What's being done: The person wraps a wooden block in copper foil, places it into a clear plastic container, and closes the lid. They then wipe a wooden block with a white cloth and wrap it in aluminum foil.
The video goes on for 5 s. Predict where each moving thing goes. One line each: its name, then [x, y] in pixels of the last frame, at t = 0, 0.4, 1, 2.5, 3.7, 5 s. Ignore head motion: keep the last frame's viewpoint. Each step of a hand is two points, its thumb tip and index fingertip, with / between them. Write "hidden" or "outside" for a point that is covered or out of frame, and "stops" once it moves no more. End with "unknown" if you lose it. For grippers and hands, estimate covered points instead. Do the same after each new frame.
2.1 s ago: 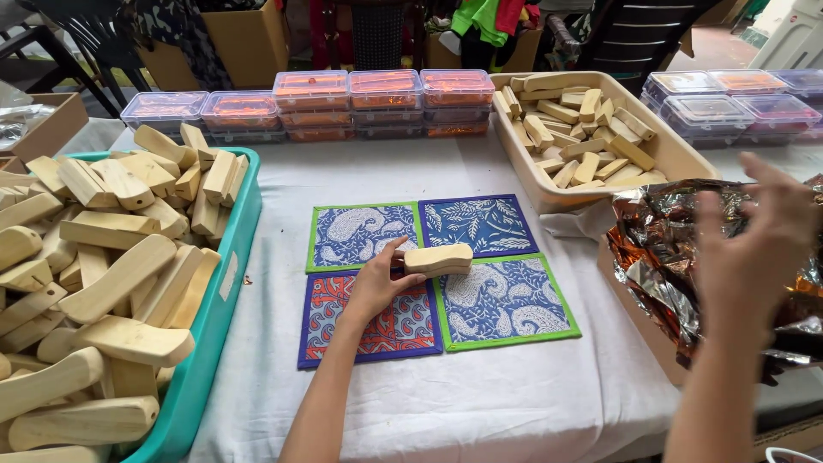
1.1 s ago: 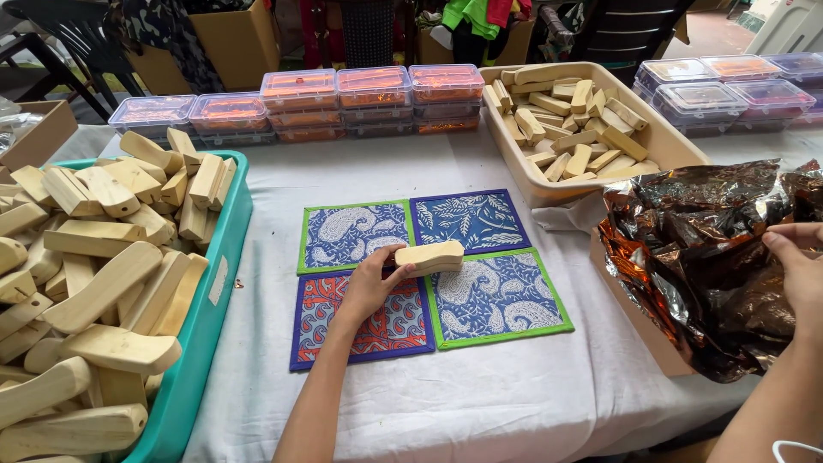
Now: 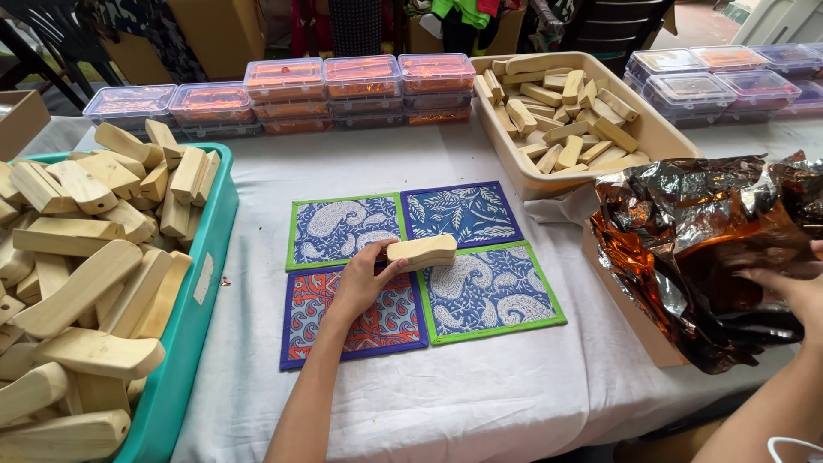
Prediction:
copper and silver foil sheet: hidden hidden hidden [787, 206] [772, 134] [393, 238]
left hand: [406, 261]/[394, 241] [406, 261]/[393, 242] [405, 262]/[393, 243] [650, 251]/[664, 214] [695, 259]/[713, 253] [365, 210]/[320, 176]
right hand: [753, 272]/[807, 255] [744, 288]/[792, 263] [803, 252]/[804, 247] outside outside [483, 203]/[472, 179]

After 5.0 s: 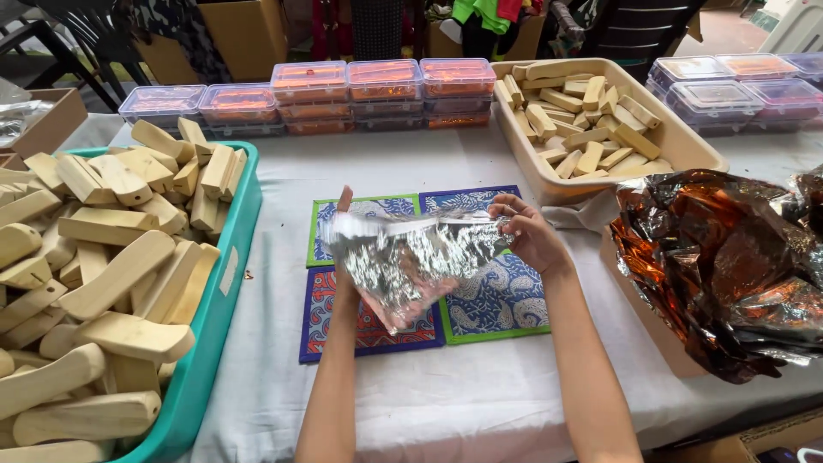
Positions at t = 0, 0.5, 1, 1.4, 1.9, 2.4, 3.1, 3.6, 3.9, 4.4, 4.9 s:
stack of pale wooden blocks: [452, 263] [452, 263] [457, 253] [448, 255] [483, 210] [460, 255] [451, 275] [450, 282] [455, 281] [457, 278] [451, 276]
copper and silver foil sheet: [414, 257] [420, 230] [398, 242] [384, 202] [430, 236] [442, 250] [442, 250] [442, 250] [441, 249] [440, 240] [439, 238]
left hand: [386, 227]/[342, 191] [404, 238]/[400, 230] [352, 245]/[355, 226] [384, 243]/[379, 224] [469, 279]/[449, 274] [449, 275]/[445, 243] [430, 296]/[427, 265] [445, 314]/[440, 280] [447, 325]/[445, 311] [448, 300]/[441, 298] [436, 300]/[435, 274]
right hand: [507, 224]/[496, 198] [502, 213]/[510, 188] [463, 273]/[451, 239] [464, 272]/[456, 241] [491, 235]/[491, 213] [478, 268]/[471, 242] [473, 294]/[464, 259] [472, 303]/[462, 271] [471, 302]/[454, 265] [466, 309]/[447, 258] [464, 297]/[449, 265]

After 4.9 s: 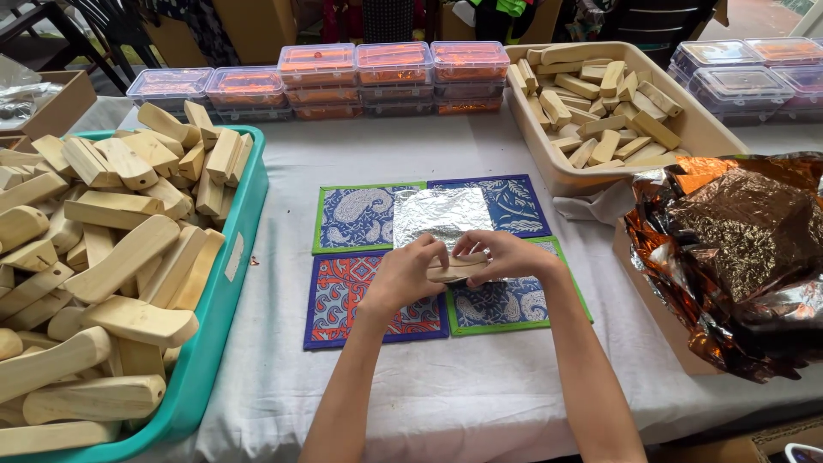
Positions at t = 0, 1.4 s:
left hand: [442, 291]/[441, 264] [444, 274]/[440, 253]
right hand: [470, 289]/[455, 255] [458, 259]/[462, 259]

